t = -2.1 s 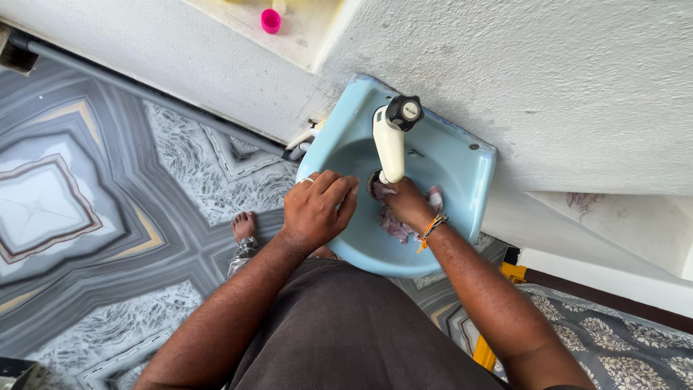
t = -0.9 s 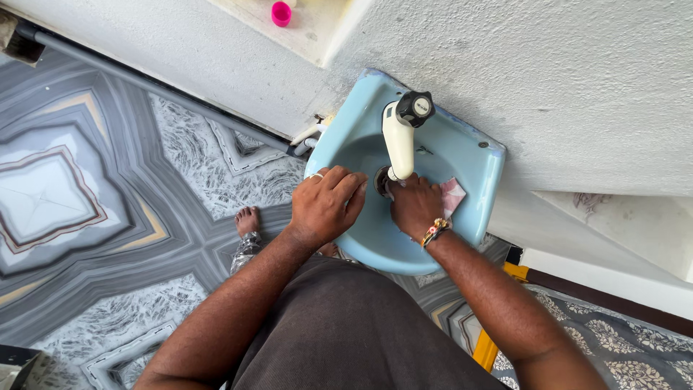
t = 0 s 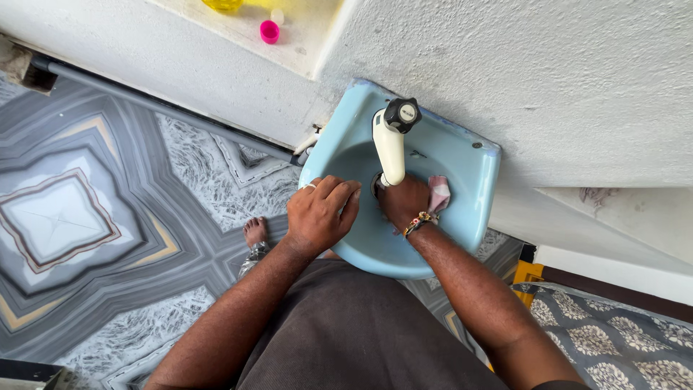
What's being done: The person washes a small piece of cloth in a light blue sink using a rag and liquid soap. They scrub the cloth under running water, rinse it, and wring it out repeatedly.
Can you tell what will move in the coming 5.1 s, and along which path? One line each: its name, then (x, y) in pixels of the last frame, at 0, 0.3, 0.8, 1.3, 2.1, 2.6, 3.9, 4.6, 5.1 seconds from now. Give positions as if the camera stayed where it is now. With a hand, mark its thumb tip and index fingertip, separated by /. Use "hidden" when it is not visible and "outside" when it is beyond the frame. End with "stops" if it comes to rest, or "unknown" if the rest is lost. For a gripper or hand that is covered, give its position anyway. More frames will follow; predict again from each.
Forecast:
pink checked cloth rag: (435, 196) (429, 203) (442, 199) (440, 202) (433, 215) (418, 216) (420, 227) (421, 222) (413, 229)
right hand: (382, 186)/(387, 192) (387, 193)/(380, 188) (394, 203)/(386, 188) (389, 202)/(390, 198) (376, 199)/(384, 192) (400, 196)/(393, 194) (389, 201)/(375, 188) (387, 200)/(384, 200) (383, 197)/(380, 190)

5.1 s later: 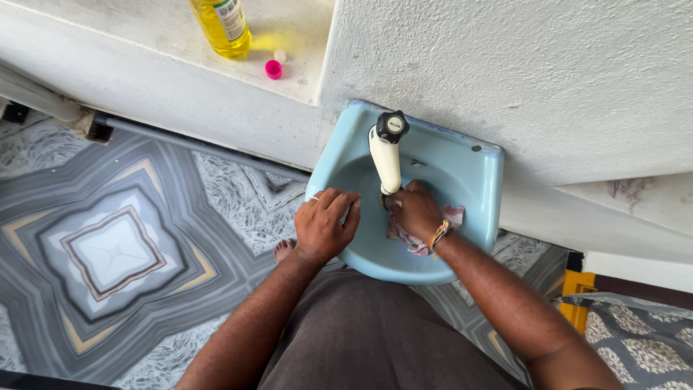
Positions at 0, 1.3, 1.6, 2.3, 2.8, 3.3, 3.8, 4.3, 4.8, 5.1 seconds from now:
pink checked cloth rag: (416, 233) (441, 211) (429, 220) (426, 201) stops
left hand: (355, 201)/(355, 198) (359, 200)/(357, 198) (358, 201)/(358, 198) (357, 212)/(357, 203) (365, 232)/(364, 190) (392, 252)/(395, 184) (309, 189)/(287, 148) (164, 97)/(238, 99) (179, 106)/(207, 107) (171, 106)/(194, 106)
right hand: (393, 206)/(389, 200) (399, 208)/(396, 199) (394, 202)/(396, 197) (437, 211)/(452, 187) (413, 211)/(415, 188) (450, 179)/(372, 167) (361, 161)/(324, 127) (277, 93)/(286, 67) (301, 64)/(319, 50) (304, 62)/(320, 51)

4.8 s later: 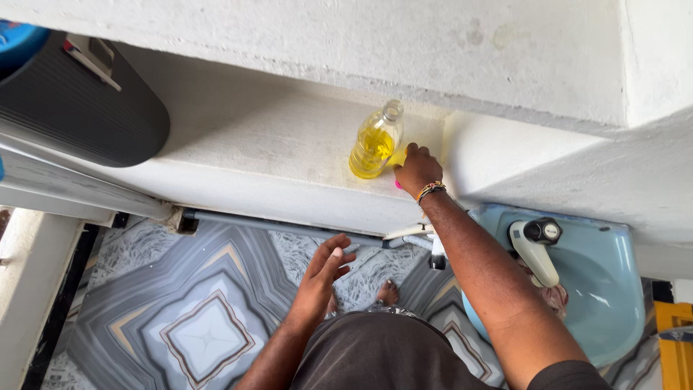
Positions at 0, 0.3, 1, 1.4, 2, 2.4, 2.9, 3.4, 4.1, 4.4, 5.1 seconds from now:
clear bottle of yellow liquid soap: (376, 143) (376, 143) (376, 143) (376, 143) (376, 143) (376, 143) (376, 143) (374, 129) (373, 135) (375, 131) (372, 128)
pink bottle cap: (397, 184) (397, 184) (397, 184) (397, 184) (397, 184) (397, 184) (397, 184) (397, 184) (397, 184) (397, 184) (408, 149)
small white bottle plug: hidden hidden hidden (402, 173) (405, 171) (418, 152) (413, 120) (382, 99) stops
left hand: (337, 251)/(345, 238) (323, 247)/(330, 235) (323, 245)/(331, 239) (325, 246)/(333, 242) (326, 247)/(332, 244) (327, 247)/(333, 244) (343, 184)/(336, 162) (396, 140)/(367, 93) (384, 146)/(365, 100) (393, 145)/(364, 100) (391, 142)/(361, 97)
right hand: (396, 168)/(410, 154) (399, 166)/(411, 154) (414, 177)/(410, 162) (407, 180)/(404, 164) (404, 177)/(406, 164) (412, 158)/(415, 145) (406, 131)/(413, 109) (382, 105)/(383, 91) (380, 126)/(375, 96) (418, 137)/(418, 120) (401, 154)/(403, 140)

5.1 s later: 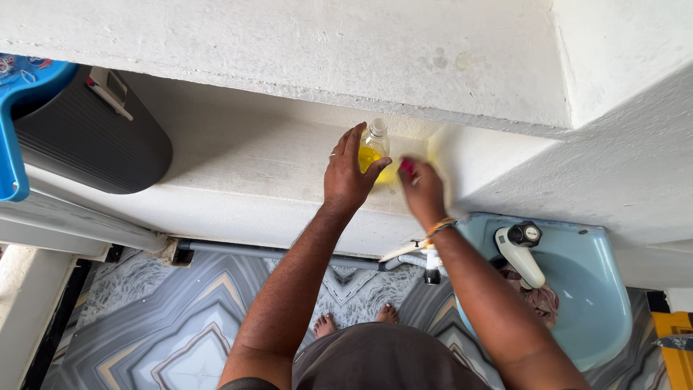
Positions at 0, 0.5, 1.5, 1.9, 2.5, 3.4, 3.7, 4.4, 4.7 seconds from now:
clear bottle of yellow liquid soap: (372, 152) (371, 152) (370, 154) (371, 153) (375, 169) (400, 175) (402, 181) (375, 171) (375, 171)
pink bottle cap: (406, 168) (378, 124) (378, 127) (377, 130) (386, 152) (415, 151) (421, 154) (387, 140) (387, 140)
left hand: (392, 163)/(361, 124) (390, 164)/(360, 124) (390, 166)/(361, 127) (391, 165)/(362, 126) (393, 189)/(371, 142) (418, 196)/(400, 145) (419, 206)/(396, 153) (455, 330)/(453, 312) (506, 352)/(504, 332)
right hand: (400, 173)/(401, 160) (377, 135)/(382, 118) (370, 133)/(386, 118) (374, 137)/(369, 116) (384, 164)/(385, 148) (409, 160)/(420, 151) (462, 230)/(471, 198) (479, 303)/(483, 272) (478, 320)/(474, 311)

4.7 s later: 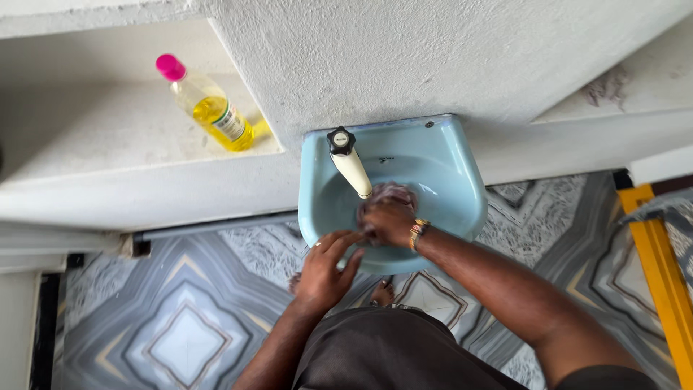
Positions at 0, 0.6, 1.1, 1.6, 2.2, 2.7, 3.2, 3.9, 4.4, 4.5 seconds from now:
pink checked cloth rag: (390, 203) (429, 209) (434, 213) (401, 267) (328, 188) (342, 225) (343, 182) (363, 196) (366, 184) (372, 182)
left hand: (362, 254)/(360, 236) (407, 247)/(400, 230) (411, 246)/(401, 233) (414, 241)/(399, 216) (353, 232)/(320, 212) (345, 256)/(314, 235) (357, 233)/(334, 213) (367, 226)/(347, 204) (364, 196)/(354, 175) (379, 195)/(367, 171)
right hand: (374, 240)/(370, 233) (402, 238)/(399, 215) (416, 241)/(405, 221) (405, 282)/(391, 269) (324, 202)/(334, 163) (359, 237)/(350, 209) (355, 200)/(354, 165) (363, 213)/(362, 193) (366, 220)/(370, 177) (378, 222)/(369, 189)

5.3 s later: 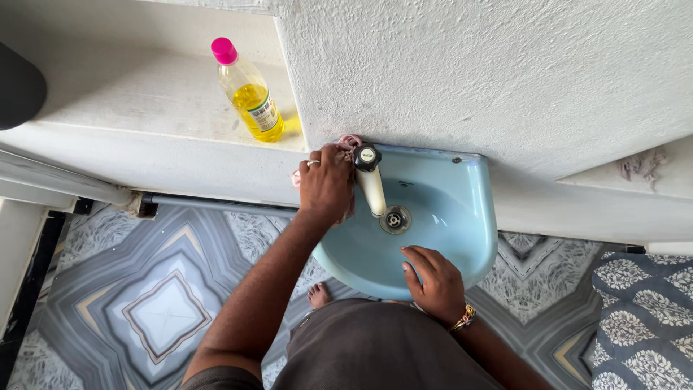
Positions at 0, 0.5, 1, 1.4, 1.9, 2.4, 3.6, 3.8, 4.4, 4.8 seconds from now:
pink checked cloth rag: (334, 163) (324, 188) (330, 156) (328, 192) (341, 183) (329, 216) (349, 222) (343, 228) (346, 233) (426, 213)
left hand: (346, 177)/(347, 161) (341, 206)/(341, 188) (352, 182)/(336, 148) (331, 180)/(319, 172) (344, 182)/(337, 147) (351, 236)/(353, 210) (325, 202)/(315, 180) (324, 208)/(313, 181) (325, 205)/(317, 182) (326, 204)/(322, 184)
right hand: (404, 262)/(404, 247) (404, 262)/(404, 249) (404, 260)/(405, 246) (403, 260)/(405, 246) (403, 260)/(403, 247) (402, 261)/(403, 247) (352, 210)/(353, 204) (342, 217)/(340, 216) (343, 249)/(344, 226) (401, 232)/(408, 210)

